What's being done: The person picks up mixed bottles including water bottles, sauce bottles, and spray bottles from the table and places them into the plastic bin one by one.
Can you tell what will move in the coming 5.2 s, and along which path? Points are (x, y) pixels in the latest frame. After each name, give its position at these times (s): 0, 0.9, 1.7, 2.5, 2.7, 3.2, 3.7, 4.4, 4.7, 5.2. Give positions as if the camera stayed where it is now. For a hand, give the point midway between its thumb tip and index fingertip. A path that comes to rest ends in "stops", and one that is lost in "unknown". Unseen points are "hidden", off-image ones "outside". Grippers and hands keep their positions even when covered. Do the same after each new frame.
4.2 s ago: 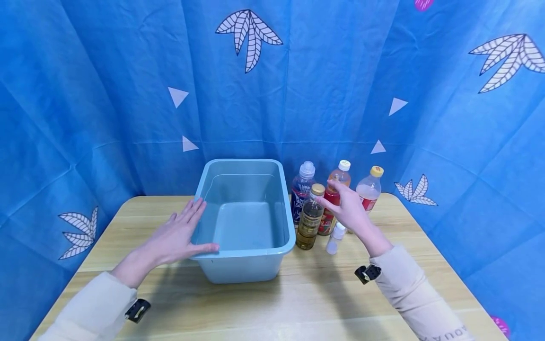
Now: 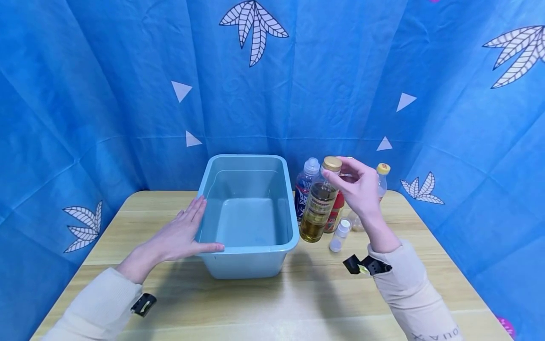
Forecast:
olive oil bottle with gold cap: (321, 202) (318, 183) (299, 166) (279, 161) (272, 161) (262, 165) (254, 171) (246, 177) (243, 180) (243, 180)
right hand: (326, 166) (319, 137) (297, 118) (274, 117) (266, 119) (256, 127) (248, 136) (239, 146) (236, 149) (235, 151)

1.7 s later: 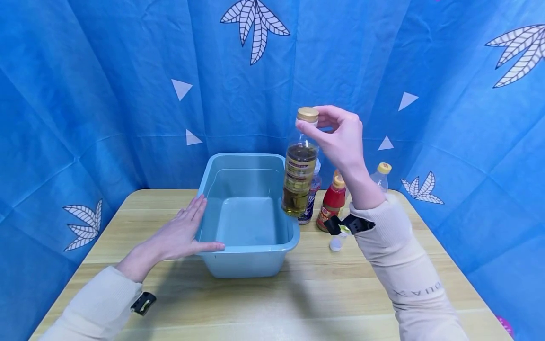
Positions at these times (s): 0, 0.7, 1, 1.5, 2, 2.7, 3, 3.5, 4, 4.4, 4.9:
olive oil bottle with gold cap: (301, 166) (280, 160) (273, 160) (263, 164) (255, 170) (247, 176) (244, 179) (243, 179) (239, 183) (237, 184) (236, 186)
right hand: (299, 117) (276, 117) (268, 118) (257, 126) (249, 135) (239, 145) (237, 148) (236, 150) (232, 153) (230, 156) (229, 158)

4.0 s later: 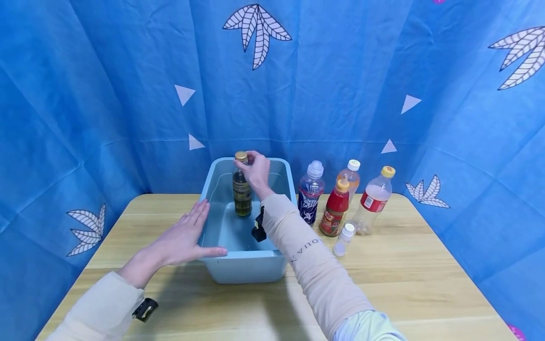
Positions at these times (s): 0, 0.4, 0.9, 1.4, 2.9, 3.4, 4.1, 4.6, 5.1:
right hand: (235, 157) (232, 160) (231, 162) (231, 162) (239, 146) (254, 151) (282, 163) (298, 171) (313, 180)

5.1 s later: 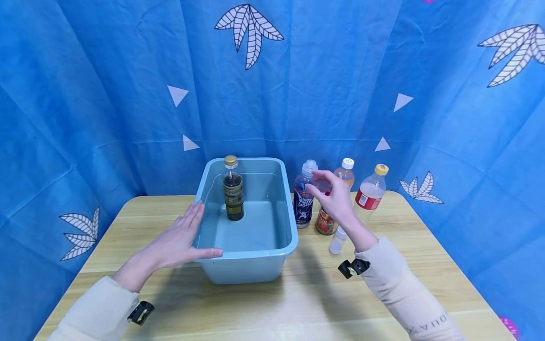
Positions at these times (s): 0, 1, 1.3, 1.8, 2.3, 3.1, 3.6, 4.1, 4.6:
red ketchup squeeze bottle with yellow cap: (327, 214) (327, 214) (327, 214) (327, 214) (327, 214) (329, 207) stops
right hand: (307, 179) (325, 190) (330, 191) (336, 188) (339, 185) (335, 183) (333, 184) (333, 183) (336, 180)

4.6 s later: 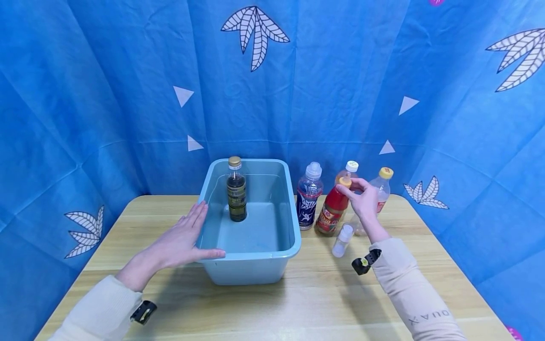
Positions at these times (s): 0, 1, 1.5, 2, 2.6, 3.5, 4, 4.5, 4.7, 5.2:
red ketchup squeeze bottle with yellow cap: (334, 207) (337, 201) (336, 200) (333, 198) (326, 194) (314, 184) (298, 180) (279, 179) (272, 179) (261, 179)
right hand: (340, 182) (346, 173) (343, 171) (339, 167) (331, 157) (317, 143) (300, 139) (279, 138) (271, 140) (258, 143)

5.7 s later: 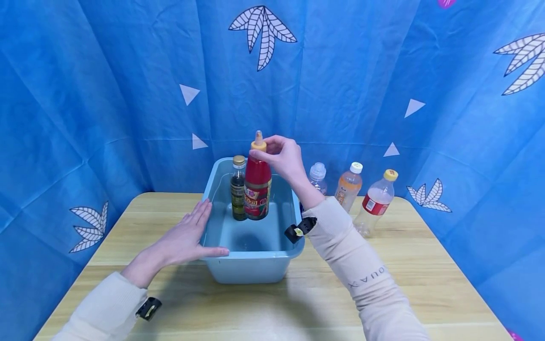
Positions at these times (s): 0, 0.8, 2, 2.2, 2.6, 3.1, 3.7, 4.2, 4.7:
red ketchup squeeze bottle with yellow cap: (257, 181) (246, 190) (241, 202) (241, 202) (240, 207) (238, 211) stops
right hand: (253, 148) (239, 160) (232, 177) (232, 178) (231, 183) (229, 186) (227, 187) (226, 187) (234, 176)

